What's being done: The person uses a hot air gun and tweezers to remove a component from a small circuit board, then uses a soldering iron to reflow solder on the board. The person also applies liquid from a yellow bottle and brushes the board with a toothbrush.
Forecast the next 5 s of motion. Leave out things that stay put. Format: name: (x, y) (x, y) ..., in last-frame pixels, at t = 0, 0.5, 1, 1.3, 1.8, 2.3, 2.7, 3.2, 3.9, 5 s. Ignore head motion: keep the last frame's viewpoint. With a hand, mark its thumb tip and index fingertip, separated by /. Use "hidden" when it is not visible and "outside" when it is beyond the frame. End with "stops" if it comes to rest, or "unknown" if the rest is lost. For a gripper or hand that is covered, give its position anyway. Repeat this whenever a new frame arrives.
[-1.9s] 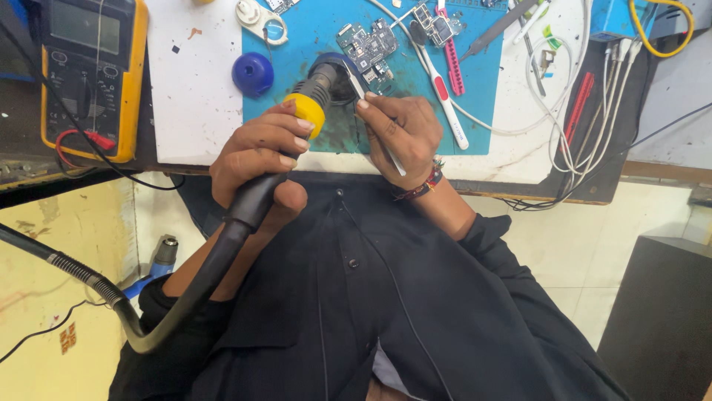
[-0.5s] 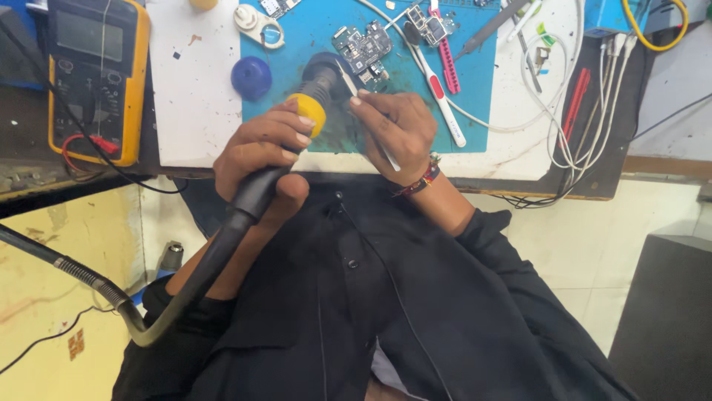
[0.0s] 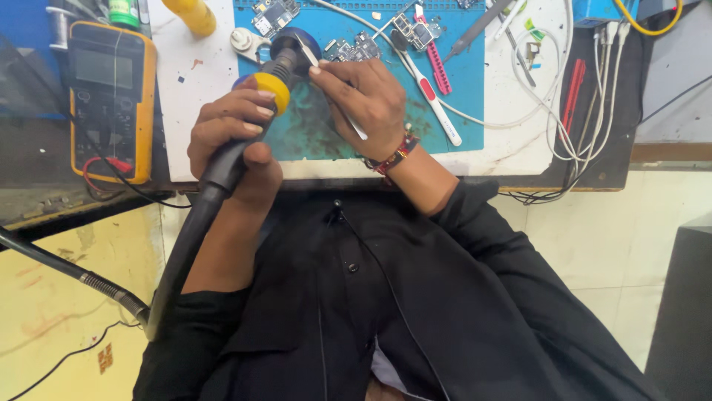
hot air gun with yellow collar: (254, 118) (242, 111) (252, 114) (258, 119) (240, 107) (236, 111) (234, 114) (234, 115) (234, 112) (252, 121)
left hand: (267, 161)/(248, 126) (255, 148)/(233, 115) (260, 153)/(241, 120) (266, 160)/(248, 125) (252, 148)/(231, 114) (246, 148)/(226, 117) (244, 149)/(224, 120) (243, 148)/(225, 121) (244, 145)/(226, 117) (257, 154)/(242, 124)

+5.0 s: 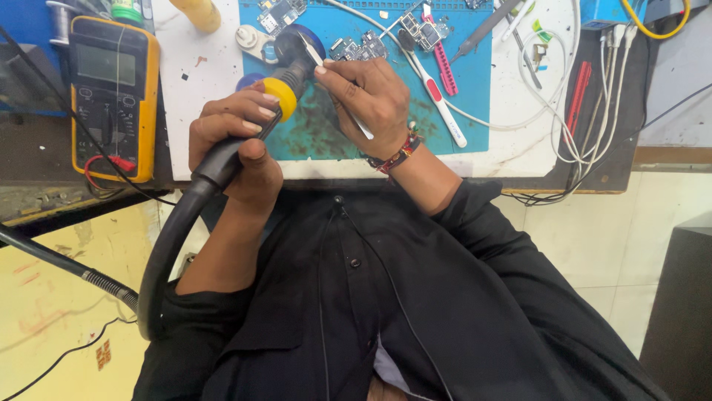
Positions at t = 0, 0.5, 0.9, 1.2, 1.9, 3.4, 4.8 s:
hot air gun with yellow collar: (256, 120) (252, 123) (254, 123) (260, 125) (240, 109) (225, 120) outside
metal tweezers: (336, 88) (337, 89) (337, 89) (337, 88) (334, 88) (365, 83) (367, 87)
round metal flux tin: (300, 49) (300, 50) (300, 50) (300, 49) (297, 49) (307, 53) (302, 95)
left hand: (261, 154)/(246, 124) (256, 154)/(240, 123) (257, 155)/(242, 124) (260, 158)/(247, 125) (237, 165)/(220, 119) (222, 183)/(208, 138) outside
right hand: (333, 86)/(319, 70) (334, 86)/(320, 70) (337, 87)/(321, 69) (332, 84)/(320, 68) (328, 85)/(316, 70) (343, 65)/(337, 44) (347, 85)/(352, 68)

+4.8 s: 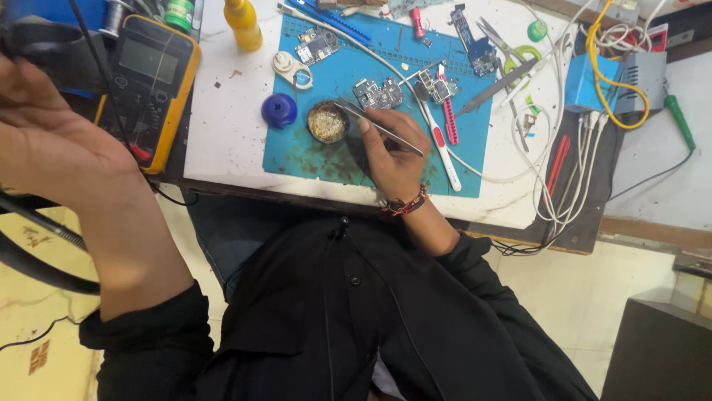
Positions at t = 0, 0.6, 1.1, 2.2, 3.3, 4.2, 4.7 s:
hot air gun with yellow collar: (22, 39) (54, 77) (82, 95) stops
metal tweezers: (380, 128) (386, 129) (391, 128) (387, 147) (376, 118) (359, 131) (426, 139)
left hand: outside outside/(63, 92) (316, 153)/(282, 117) (344, 173)/(277, 111) (318, 150)/(246, 94) (311, 153)/(252, 100) (344, 178)/(332, 146)
right hand: (362, 123)/(370, 108) (371, 123)/(380, 109) (376, 119)/(387, 105) (374, 144)/(384, 134) (359, 112)/(365, 108) (341, 128)/(346, 119) (415, 138)/(422, 128)

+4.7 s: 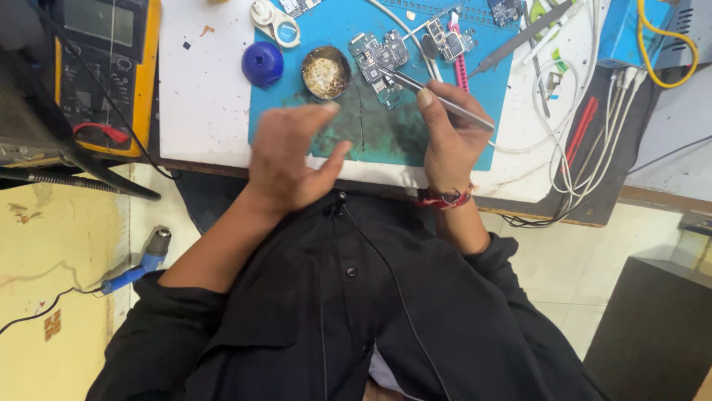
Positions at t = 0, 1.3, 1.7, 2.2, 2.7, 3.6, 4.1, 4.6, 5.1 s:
metal tweezers: (436, 98) (430, 135) (428, 132) (429, 130) (430, 35) (406, 86) (361, 104) (337, 110) (420, 133)
small dark circuit board: (383, 53) (383, 53) (383, 53) (383, 53) (383, 62) (369, 96) stops
left hand: (343, 145)/(328, 109) (376, 154)/(378, 128) (376, 154)/(378, 128) (376, 153)/(378, 127) (369, 150)/(370, 137) (302, 118)/(288, 95) (313, 129)/(308, 121) (318, 134)/(314, 125) (350, 142)/(349, 125)
right hand: (424, 98)/(432, 85) (415, 127)/(424, 121) (412, 126)/(421, 119) (413, 124)/(423, 117) (384, 89)/(410, 45) (349, 115)/(395, 66) (340, 105)/(346, 81) (329, 113)/(326, 90) (416, 134)/(418, 119)

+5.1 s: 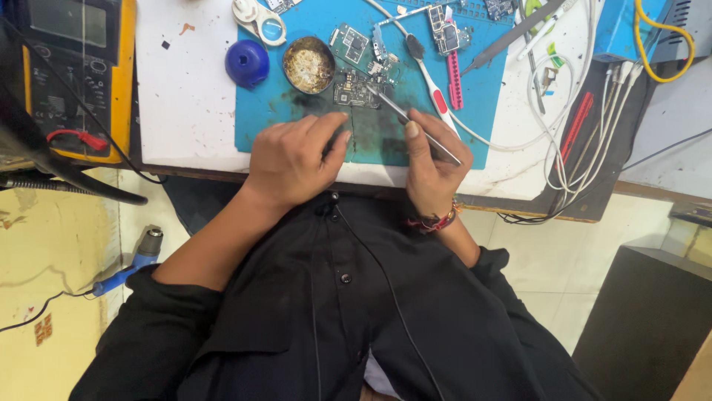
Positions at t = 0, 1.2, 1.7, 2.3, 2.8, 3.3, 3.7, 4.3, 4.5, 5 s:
metal tweezers: (415, 126) (405, 133) (412, 131) (422, 128) (422, 128) (416, 131) (395, 141) stops
round metal flux tin: (308, 65) (308, 65) (308, 65) (308, 65) (310, 65) (287, 35) stops
small dark circuit board: (358, 90) (358, 90) (358, 90) (358, 90) (358, 90) (357, 103) (348, 103) stops
left hand: (343, 136)/(341, 119) (346, 134)/(345, 109) (353, 118)/(349, 71) (353, 118)/(341, 62) (324, 100)/(312, 69) (355, 124)/(336, 90) (340, 130)/(320, 95) (343, 125)/(325, 98) stops
right hand: (410, 127)/(413, 111) (399, 133)/(404, 119) (406, 132)/(411, 118) (421, 133)/(426, 118) (422, 134)/(429, 117) (411, 134)/(415, 121) (388, 141)/(392, 130) stops

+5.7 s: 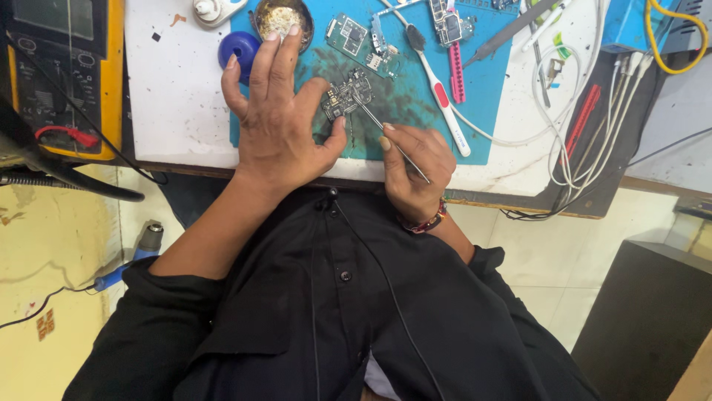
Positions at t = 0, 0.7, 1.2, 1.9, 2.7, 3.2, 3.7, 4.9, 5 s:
metal tweezers: (392, 138) (390, 139) (388, 140) (491, 82) (471, 59) stops
soldering iron with dark handle: hidden hidden hidden hidden hidden hidden hidden (460, 116) (447, 146)
left hand: (342, 118)/(322, 90) (340, 118)/(320, 91) (340, 117)/(320, 91) (337, 119)/(319, 87) outside unknown
right hand: (383, 137)/(388, 126) (382, 138)/(387, 127) (381, 138)/(386, 126) (472, 93)/(494, 71) (473, 119)/(480, 108) (416, 160)/(422, 156) (387, 162)/(400, 153) (483, 119)/(462, 106) (427, 124)/(432, 118)

